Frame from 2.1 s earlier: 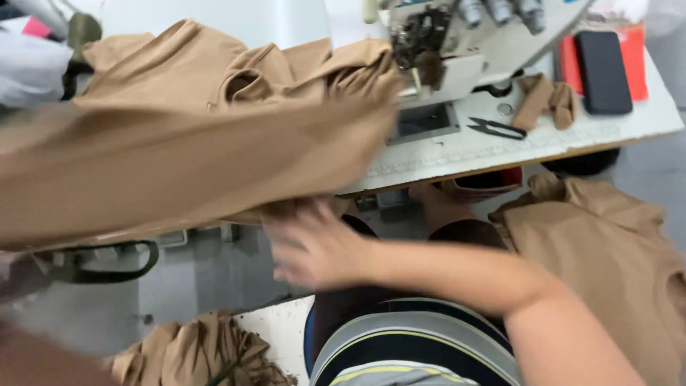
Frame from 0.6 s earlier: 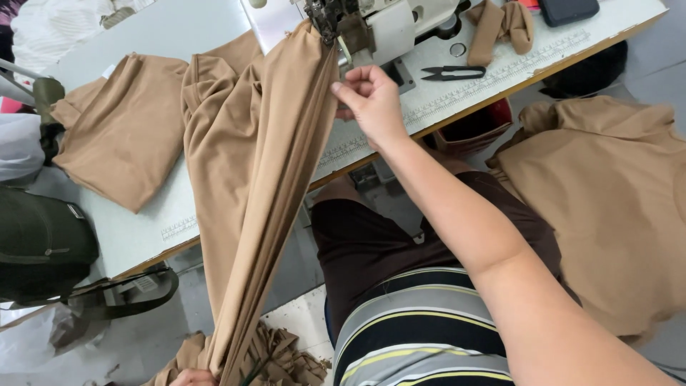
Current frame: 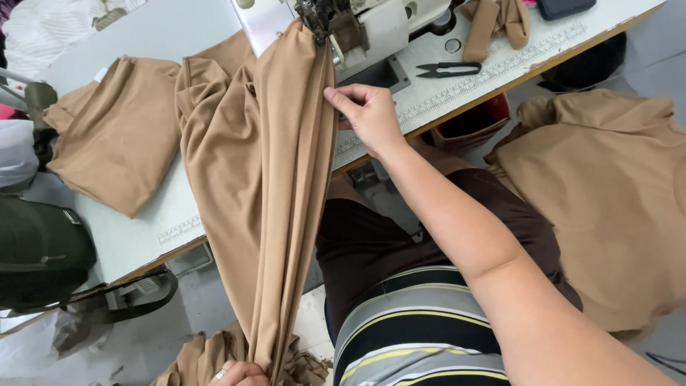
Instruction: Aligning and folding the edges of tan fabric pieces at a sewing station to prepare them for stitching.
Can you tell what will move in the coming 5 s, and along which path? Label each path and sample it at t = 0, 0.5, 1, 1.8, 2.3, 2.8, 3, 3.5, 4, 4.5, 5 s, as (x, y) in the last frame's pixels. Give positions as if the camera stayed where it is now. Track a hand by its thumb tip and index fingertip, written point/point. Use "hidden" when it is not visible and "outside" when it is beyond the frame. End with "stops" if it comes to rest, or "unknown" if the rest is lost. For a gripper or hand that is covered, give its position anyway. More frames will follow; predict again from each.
tan ribbed garment: (263, 172) (282, 172) (294, 163) (302, 159) (304, 170) (301, 166) (300, 159) (290, 150) (291, 128) (293, 139) (295, 135)
right hand: (325, 89)/(327, 90) (345, 93)/(348, 100) (342, 100)/(336, 86) (347, 98)/(345, 101) (361, 126)/(369, 142) (359, 126)/(362, 137) (362, 126)/(376, 137) (353, 92)/(379, 91) (368, 129)/(387, 123) (372, 137)/(387, 123) (369, 146)/(383, 141)

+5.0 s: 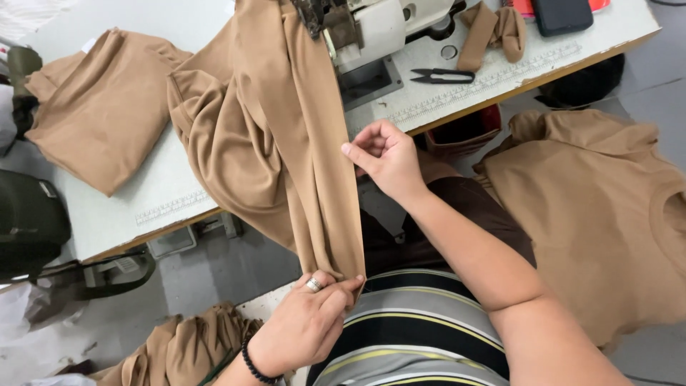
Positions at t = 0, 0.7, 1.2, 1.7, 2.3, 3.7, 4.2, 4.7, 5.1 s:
tan ribbed garment: (270, 131) (263, 101) (264, 76) (258, 76) (254, 83) (259, 78) (261, 79) (258, 86) (255, 87)
left hand: (340, 307)/(343, 315) (341, 240)/(323, 259) (320, 168)/(327, 171) (290, 158)/(298, 160) (303, 161)/(308, 164) (322, 172)/(327, 160) (331, 165)/(335, 157) (328, 175)/(331, 166) (329, 173)/(330, 167)
right hand: (345, 149)/(360, 145) (335, 90)/(361, 78) (343, 72)/(356, 70) (338, 88)/(335, 104) (334, 81)/(352, 75) (337, 86)/(359, 76) (336, 115)/(338, 113) (339, 147)/(340, 135) (340, 153)/(355, 137)

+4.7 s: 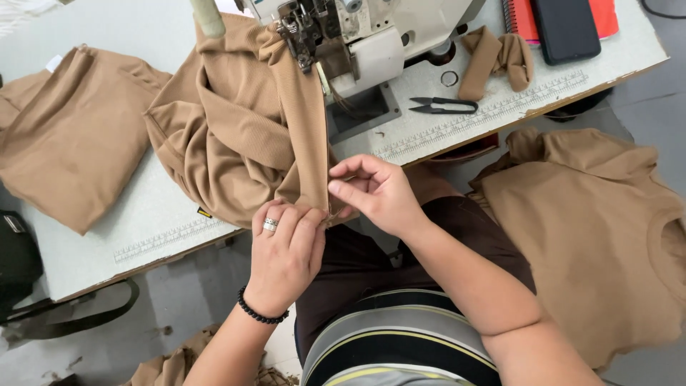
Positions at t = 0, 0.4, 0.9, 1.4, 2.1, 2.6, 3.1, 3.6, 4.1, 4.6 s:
tan ribbed garment: (241, 127) (238, 128) (240, 129) (241, 131) (241, 129) (242, 127) (232, 124) (225, 118) (220, 116) (544, 131)
left hand: (320, 221)/(323, 212) (322, 221)/(323, 214) (329, 229)/(328, 219) (334, 218)/(337, 205) (316, 218)/(318, 212) (335, 218)/(335, 213) (334, 171)/(334, 166) (320, 105)/(319, 100) (332, 99)/(336, 88) unknown
right hand: (331, 188)/(332, 173) (332, 193)/(349, 175) (339, 192)/(361, 182) (339, 171)/(353, 166) (325, 96)/(347, 101) (318, 102)/(345, 101) (321, 100)/(347, 96) (329, 138)/(338, 133) (311, 176)/(314, 158) (468, 169)/(470, 153)

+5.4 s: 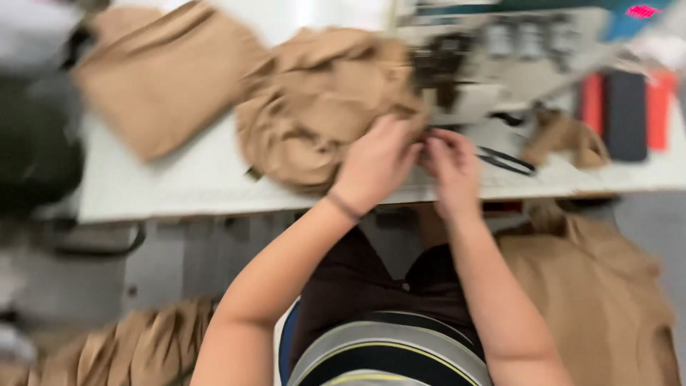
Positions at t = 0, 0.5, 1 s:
left hand: (417, 146)/(418, 133) (379, 116)/(381, 109) (392, 98)/(400, 97)
right hand: (437, 144)/(439, 136) (399, 147)/(419, 134) (398, 157)/(420, 138)

